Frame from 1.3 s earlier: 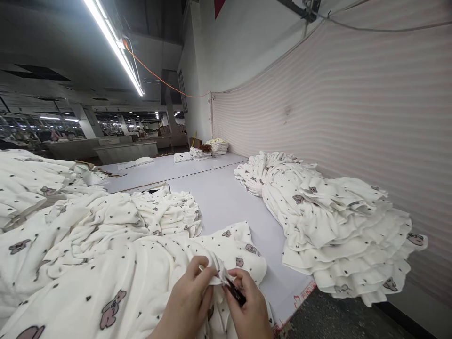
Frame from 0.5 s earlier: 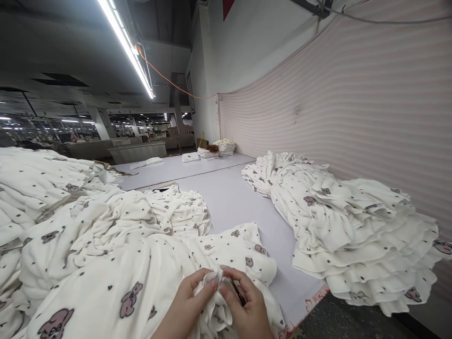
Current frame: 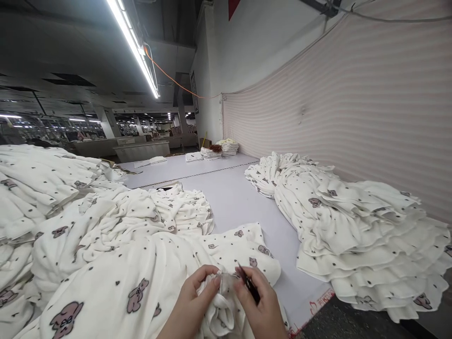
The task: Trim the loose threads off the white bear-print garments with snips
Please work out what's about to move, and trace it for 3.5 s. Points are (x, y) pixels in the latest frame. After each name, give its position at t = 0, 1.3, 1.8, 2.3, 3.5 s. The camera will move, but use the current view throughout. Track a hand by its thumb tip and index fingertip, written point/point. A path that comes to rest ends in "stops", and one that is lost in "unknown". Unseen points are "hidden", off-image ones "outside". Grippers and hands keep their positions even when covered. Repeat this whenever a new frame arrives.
black thread snips: (249, 283) (259, 283) (244, 280) (249, 285) outside
white bear-print garment: (152, 287) hidden hidden (71, 253) (71, 253)
white bear-print garment: hidden (233, 299) (233, 299) hidden outside
right hand: (234, 281)/(233, 275) (249, 281)/(245, 280) (237, 286)/(233, 282) (238, 289)/(240, 298) outside

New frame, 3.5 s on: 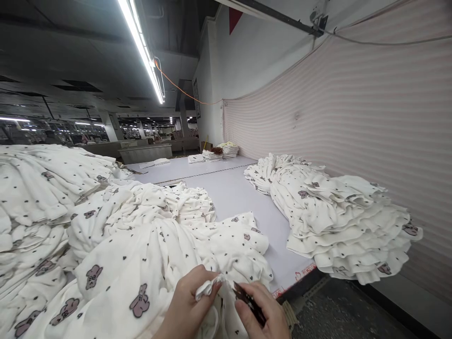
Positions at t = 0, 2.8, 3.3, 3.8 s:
white bear-print garment: (148, 282) (80, 288) (101, 266) (122, 244)
left hand: (220, 281)/(223, 287) (40, 239)/(34, 249) unknown
right hand: (236, 297)/(234, 286) (155, 276)/(146, 274) (174, 309)/(171, 305) unknown

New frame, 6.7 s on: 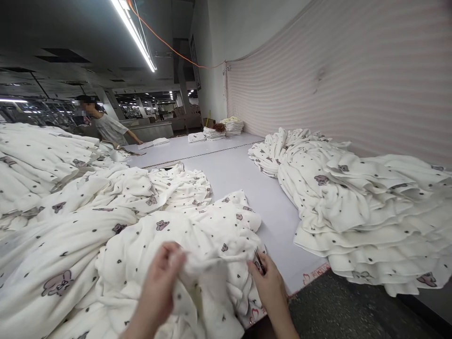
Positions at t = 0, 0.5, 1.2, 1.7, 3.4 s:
black thread snips: (259, 263) (257, 271) (228, 310) outside (197, 326)
white bear-print garment: (162, 264) (159, 263) (138, 265) (111, 292) (110, 299)
left hand: (187, 256)/(180, 261) (228, 276)/(235, 251) (180, 284)/(187, 287) (163, 310)/(165, 318) (165, 333)/outside
right hand: (249, 262)/(254, 257) (249, 261)/(249, 258) (220, 304)/(222, 295) outside/(185, 331) (181, 326)/(183, 322)

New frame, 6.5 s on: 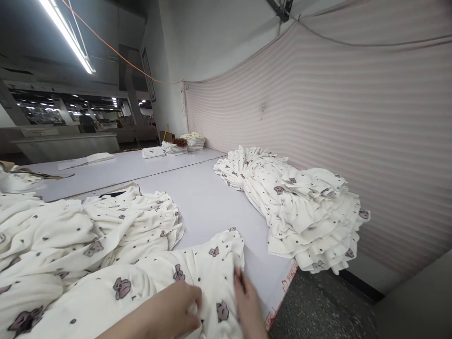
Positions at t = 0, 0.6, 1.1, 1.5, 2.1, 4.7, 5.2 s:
black thread snips: hidden (264, 329) (233, 304) outside (182, 333) hidden (239, 289)
white bear-print garment: (145, 297) (145, 302) (126, 318) outside outside (93, 327) (121, 300)
left hand: (193, 312)/(200, 306) (208, 295)/(211, 307) (192, 335)/(196, 326) (162, 320)/(171, 324) (147, 336)/(154, 337) (119, 282)/(145, 266) outside
right hand: (236, 279)/(233, 272) (252, 309)/(250, 285) (223, 299)/(227, 304) (174, 334)/(172, 320) (165, 327)/(170, 338) (146, 335)/(145, 328) (236, 292)/(237, 271)

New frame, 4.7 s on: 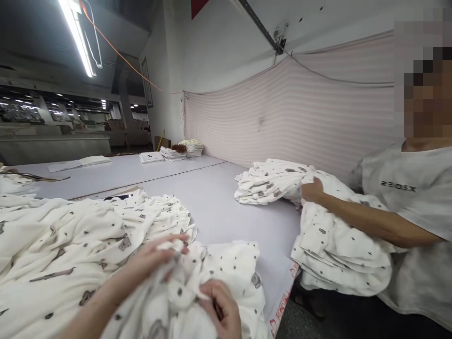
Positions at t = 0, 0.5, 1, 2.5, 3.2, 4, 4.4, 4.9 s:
black thread snips: hidden (261, 272) (247, 255) (263, 268) (257, 263) (266, 256) (261, 255) (261, 259)
white bear-print garment: (166, 292) (167, 281) (177, 267) (204, 274) (207, 269) (208, 267) (213, 264) (218, 260)
left hand: (185, 256)/(195, 247) (195, 314)/(201, 313) (233, 278)/(229, 265) (251, 260)/(249, 262) (254, 258)/(249, 258) (233, 253)/(229, 248) unknown
right hand: (205, 298)/(198, 297) (259, 274)/(257, 259) (240, 255)/(243, 260) (255, 267)/(253, 259) (253, 260)/(249, 264) (260, 253)/(254, 255) (257, 253)/(253, 255) (256, 259)/(255, 252)

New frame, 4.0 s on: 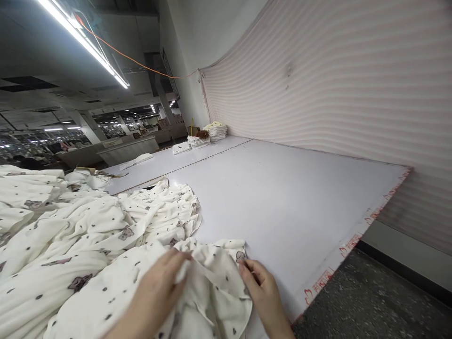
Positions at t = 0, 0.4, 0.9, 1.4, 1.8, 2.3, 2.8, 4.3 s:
black thread snips: (251, 271) (251, 265) (257, 268) (245, 262) (235, 261) (225, 275) (221, 287) (212, 279)
white bear-print garment: (141, 287) (152, 282) (163, 277) (160, 272) (147, 281) (127, 289) (123, 293) (126, 286)
right hand: (240, 268)/(235, 267) (245, 262)/(241, 264) (247, 267)/(252, 257) (238, 256)/(236, 261) (223, 257)/(223, 263) (219, 275)/(217, 273) (210, 286)/(206, 283) (203, 278)/(200, 273)

